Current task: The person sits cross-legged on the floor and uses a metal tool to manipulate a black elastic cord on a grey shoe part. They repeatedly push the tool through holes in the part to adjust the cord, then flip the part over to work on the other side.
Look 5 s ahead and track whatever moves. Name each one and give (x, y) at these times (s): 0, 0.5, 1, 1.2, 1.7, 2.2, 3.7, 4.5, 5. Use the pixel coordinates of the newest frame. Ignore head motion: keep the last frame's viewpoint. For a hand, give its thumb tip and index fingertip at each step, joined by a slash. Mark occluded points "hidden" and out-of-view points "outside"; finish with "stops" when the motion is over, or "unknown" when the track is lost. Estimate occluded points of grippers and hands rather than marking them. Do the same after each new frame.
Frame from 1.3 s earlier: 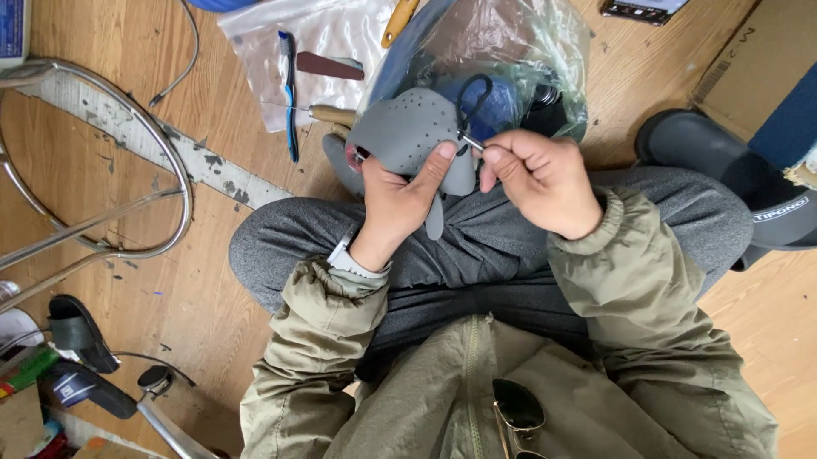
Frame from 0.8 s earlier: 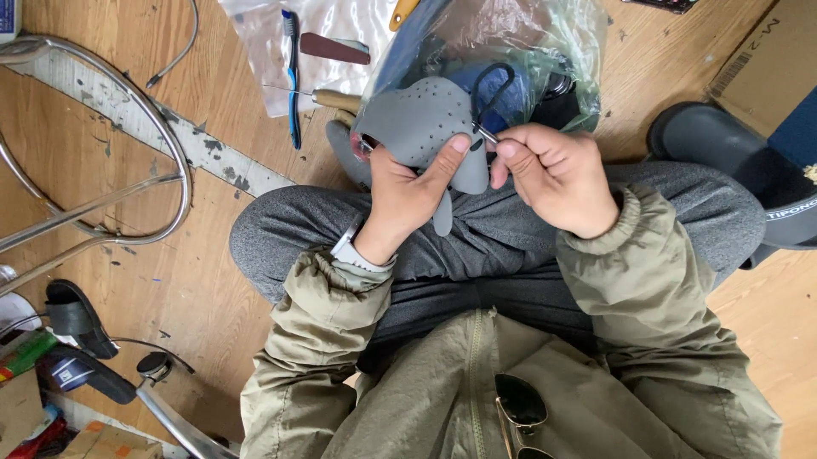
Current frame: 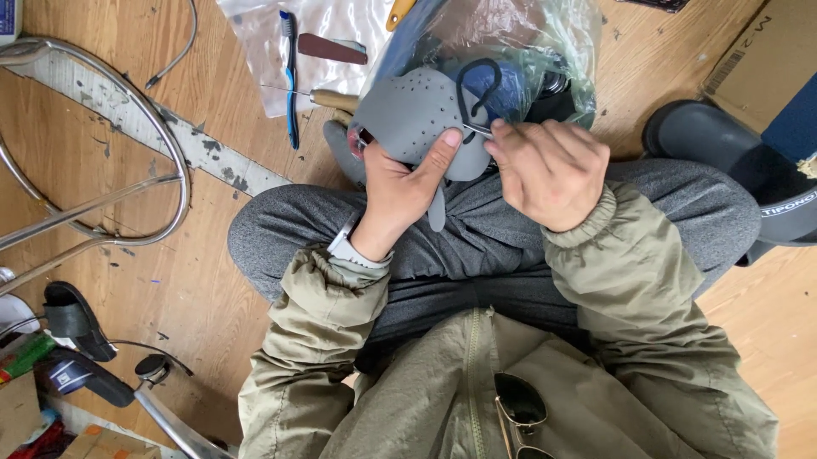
right hand: (495, 135)/(493, 122) (495, 136)/(490, 124) (495, 138)/(486, 124) (495, 138)/(482, 119) (494, 133)/(486, 116) (494, 141)/(494, 126) (494, 141)/(478, 121) (497, 138)/(483, 148) (495, 139)/(480, 131)

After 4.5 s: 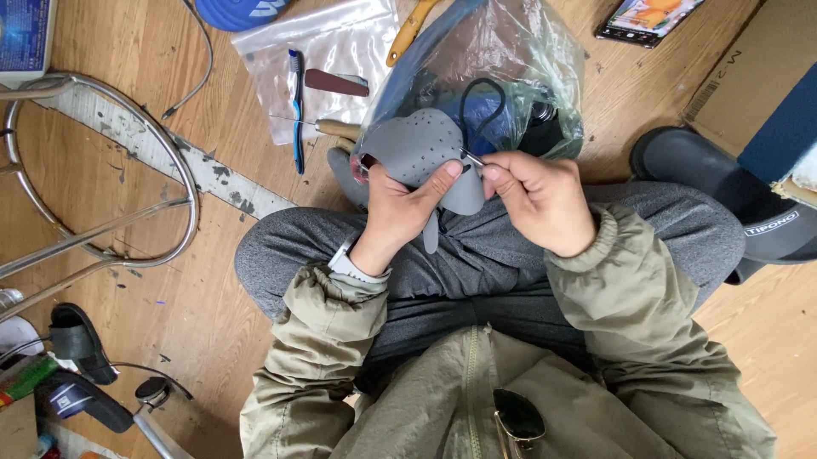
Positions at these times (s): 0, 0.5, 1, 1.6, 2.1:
right hand: (491, 164)/(478, 174) (489, 166)/(475, 158) (492, 171)/(474, 148) stops

